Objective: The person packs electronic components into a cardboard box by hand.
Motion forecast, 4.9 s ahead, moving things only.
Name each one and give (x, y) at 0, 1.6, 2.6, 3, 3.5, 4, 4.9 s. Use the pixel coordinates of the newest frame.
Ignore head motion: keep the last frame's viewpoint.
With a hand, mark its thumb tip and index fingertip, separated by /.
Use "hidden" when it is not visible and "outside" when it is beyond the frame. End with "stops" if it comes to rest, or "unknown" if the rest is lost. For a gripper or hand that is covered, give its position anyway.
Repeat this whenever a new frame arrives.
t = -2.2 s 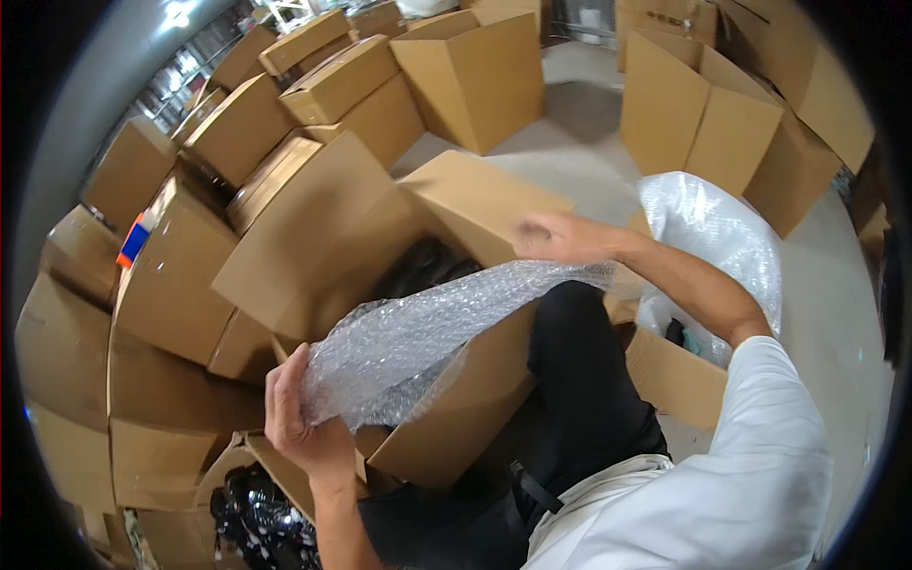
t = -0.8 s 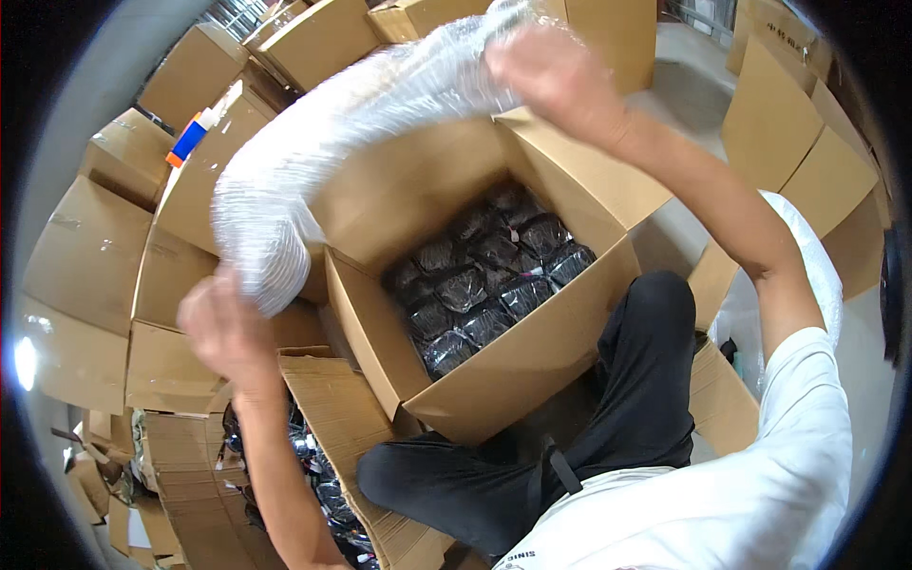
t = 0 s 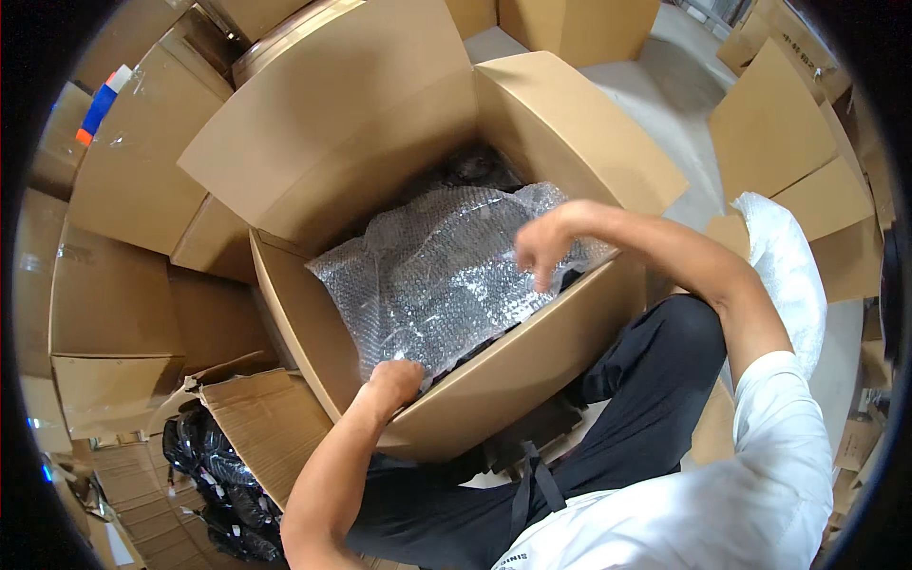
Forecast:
bubble wrap sheet: (442, 278) (446, 276) (465, 244) stops
black wrapped electronic component: hidden hidden hidden hidden hidden (183, 461) (133, 479)
left hand: (411, 381)/(410, 380) (344, 285)/(341, 272) (267, 419)/(250, 408) (232, 469)/(199, 463) (223, 437)/(207, 431) (193, 495)/(190, 485) (276, 348)/(252, 333)
right hand: (539, 273)/(533, 271) (525, 248)/(514, 212) (525, 259)/(513, 231) (550, 258)/(554, 259) (558, 258)/(565, 257) (537, 264)/(539, 255) (350, 244)/(328, 257)

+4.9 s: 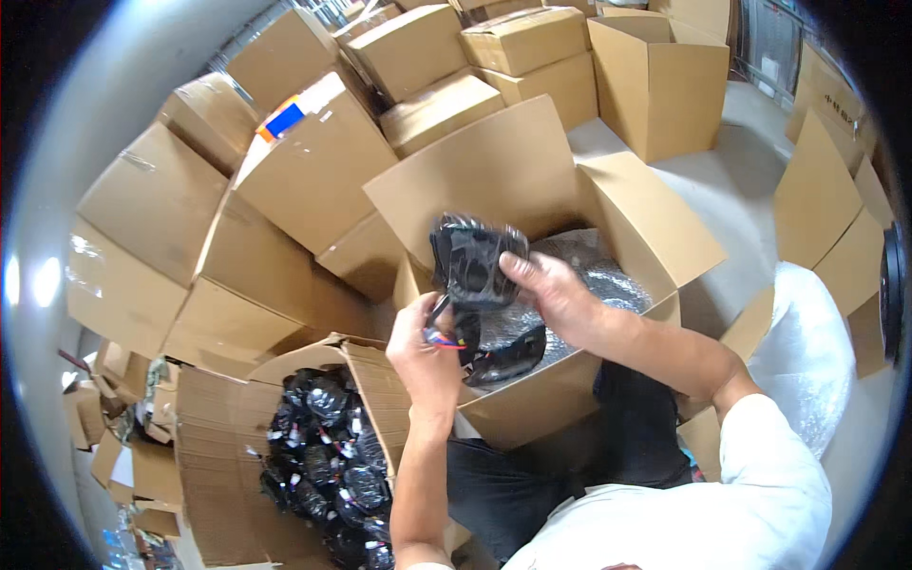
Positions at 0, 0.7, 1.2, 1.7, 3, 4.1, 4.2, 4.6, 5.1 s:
black wrapped electronic component: (477, 261) (471, 286) stops
black wrapped electronic component: (502, 356) (534, 353) (553, 351) (551, 354) (506, 272) (498, 267) stops
black wrapped electronic component: (463, 331) (488, 330) (421, 313) (416, 315) (408, 308) (547, 253) (533, 249) stops
black wrapped electronic component: hidden hidden hidden hidden hidden (309, 391) (309, 391) (326, 402) (301, 402)
left hand: (447, 306)/(435, 295) (482, 304)/(490, 307) (375, 306)/(392, 305) (369, 306)/(384, 304) (360, 314)/(376, 309) (473, 302)/(459, 297) (440, 320)/(438, 316) (326, 400)/(314, 407) (311, 406)/(301, 400)
right hand: (509, 255)/(488, 266) (472, 278)/(475, 279) (509, 303)/(520, 298) (568, 360)/(548, 357) (508, 278)/(519, 284) (550, 246)/(566, 235) (542, 259)/(551, 240) (609, 294)/(611, 287) (545, 312)/(545, 305)

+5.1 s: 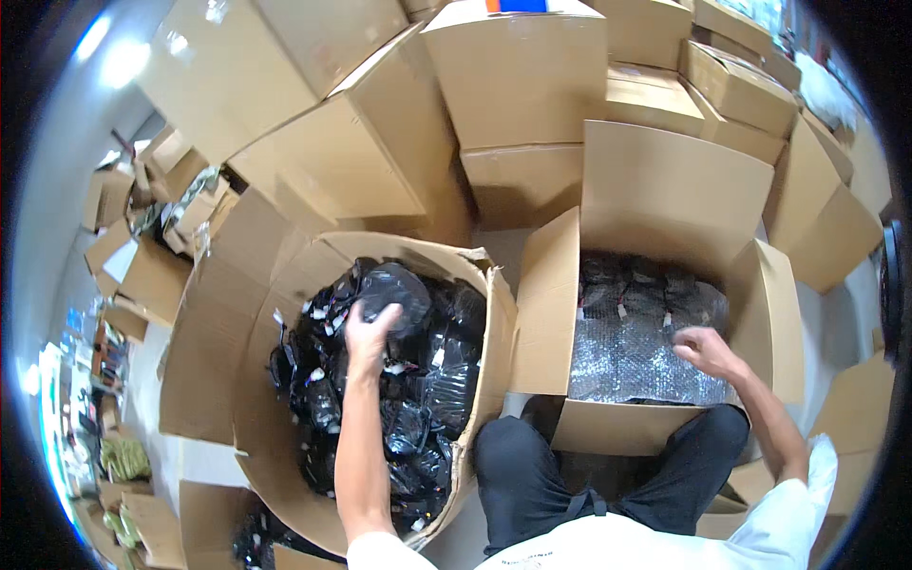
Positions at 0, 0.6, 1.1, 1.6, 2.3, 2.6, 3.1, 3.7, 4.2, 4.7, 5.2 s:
black wrapped electronic component: (393, 299) (656, 231) (716, 289) stops
black wrapped electronic component: hidden hidden (628, 280) (618, 277) (598, 316) (617, 335) (606, 318) stops
black wrapped electronic component: hidden hidden hidden hidden hidden hidden hidden hidden (321, 307) (564, 271) (688, 267)
black wrapped electronic component: hidden hidden hidden hidden hidden hidden hidden hidden (275, 248) (562, 219) (639, 321)
black wrapped electronic component: hidden hidden hidden hidden hidden hidden hidden hidden (333, 355) (566, 342) (602, 359)
left hand: (398, 307)/(384, 292) (579, 273)/(556, 235) (616, 284)/(596, 261) (609, 285)/(580, 265) (586, 271)/(561, 260) (616, 276)/(592, 260) (372, 331)/(358, 309) (344, 319)/(339, 306) (282, 314)/(284, 291) (550, 264)/(558, 253) (615, 323)/(615, 324)
right hand: (678, 351)/(678, 344) (664, 283)/(654, 255) (727, 282)/(728, 285) (679, 277)/(688, 263) (606, 313)/(605, 315) (605, 323)/(622, 337) (686, 336)/(684, 342) (691, 361)/(690, 365) (614, 340)/(608, 312) (634, 318)/(694, 215) (706, 260)/(688, 263)

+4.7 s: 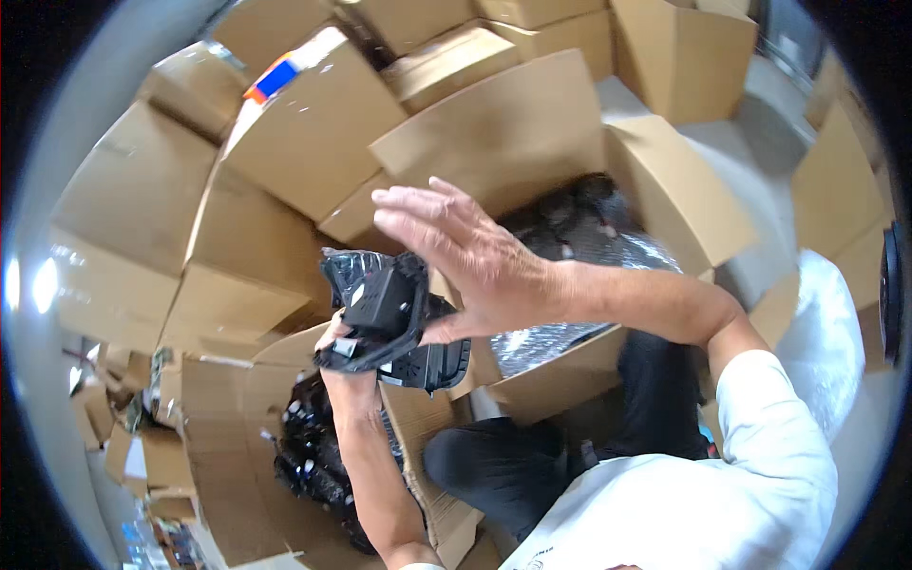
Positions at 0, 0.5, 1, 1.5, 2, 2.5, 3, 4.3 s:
black wrapped electronic component: (382, 311) (538, 206) (541, 280) (549, 273) stops
black wrapped electronic component: (353, 274) (510, 289) (478, 274) (553, 208) (593, 251) stops
black wrapped electronic component: (428, 359) (494, 341) (486, 352) (504, 326) (492, 301) (517, 294) (639, 229) (618, 234)
left hand: (363, 315)/(370, 299) (483, 307)/(489, 305) (467, 316)/(474, 312) (485, 292)/(498, 285) (463, 283)/(472, 279) (489, 287)/(502, 295) (485, 270)/(496, 272) (335, 407)/(327, 400)
right hand: (425, 330)/(384, 230) (549, 189)/(539, 201) (545, 272)/(567, 267) (559, 182)/(548, 195) (590, 236)/(605, 229) (555, 317)/(533, 291) (640, 224)/(649, 230) (644, 284)/(646, 274)

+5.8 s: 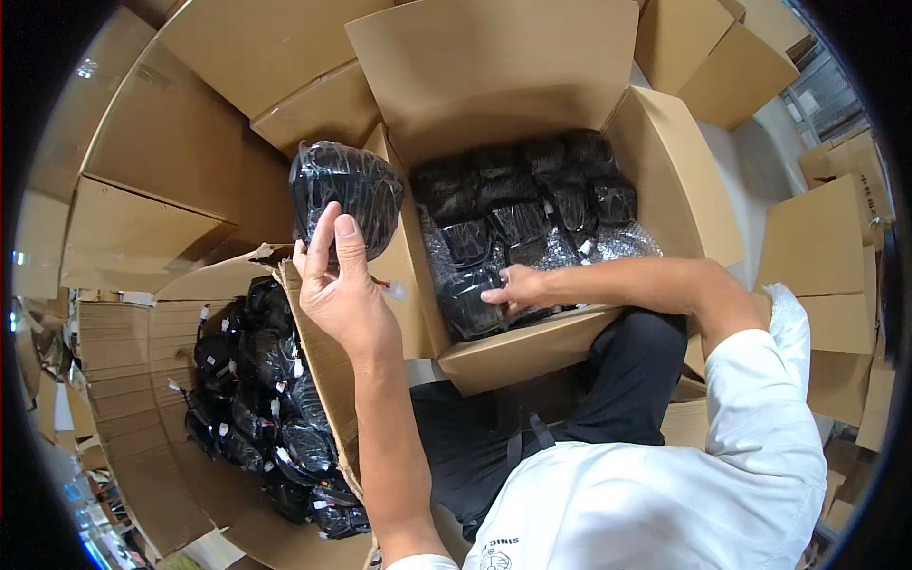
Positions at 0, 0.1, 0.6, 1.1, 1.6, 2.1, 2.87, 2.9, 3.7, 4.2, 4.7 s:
black wrapped electronic component: (472, 301) (474, 301) (471, 299) (491, 274) (480, 292) (480, 302) stops
black wrapped electronic component: (346, 197) (350, 191) (372, 192) (362, 191) (360, 198) (432, 208) (539, 287) (545, 286) (537, 288) stops
black wrapped electronic component: hidden hidden hidden hidden hidden hidden hidden hidden hidden (213, 385) (468, 255)
black wrapped electronic component: hidden hidden hidden hidden hidden hidden hidden hidden (205, 402) (186, 358) (388, 195)
left hand: (346, 219)/(339, 207) (344, 214)/(343, 202) (359, 209)/(355, 196) (346, 205)/(349, 192) (347, 210)/(353, 196) (385, 205)/(409, 202) (471, 204)/(459, 199) (479, 198)/(466, 193) (226, 417)/(207, 415) (195, 411)/(185, 409) (400, 221)/(390, 210)
right hand: (483, 298)/(502, 279) (488, 299)/(502, 285) (489, 307)/(504, 302) (498, 272)/(529, 264) (493, 281)/(515, 281) (506, 179)/(493, 221) (562, 274)/(578, 270) (567, 272)/(583, 268) (584, 241)/(590, 244) (470, 252)/(457, 212) (508, 273)/(505, 240)

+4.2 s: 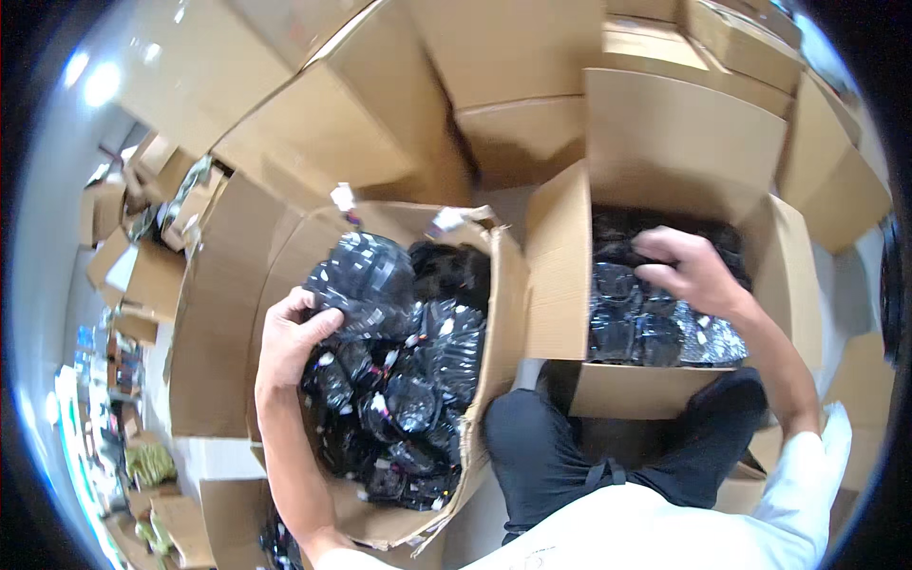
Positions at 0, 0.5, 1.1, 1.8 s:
black wrapped electronic component: (373, 304) (652, 274) (689, 342) (687, 343)
black wrapped electronic component: (359, 268) (624, 209) (620, 248) (642, 253)
left hand: (340, 318)/(330, 312) (629, 228)/(619, 220) (620, 255)/(615, 250) (640, 258)/(635, 250)
right hand: (645, 277)/(642, 245) (669, 298)/(679, 271) (695, 316)/(690, 326) (698, 346)/(708, 349)

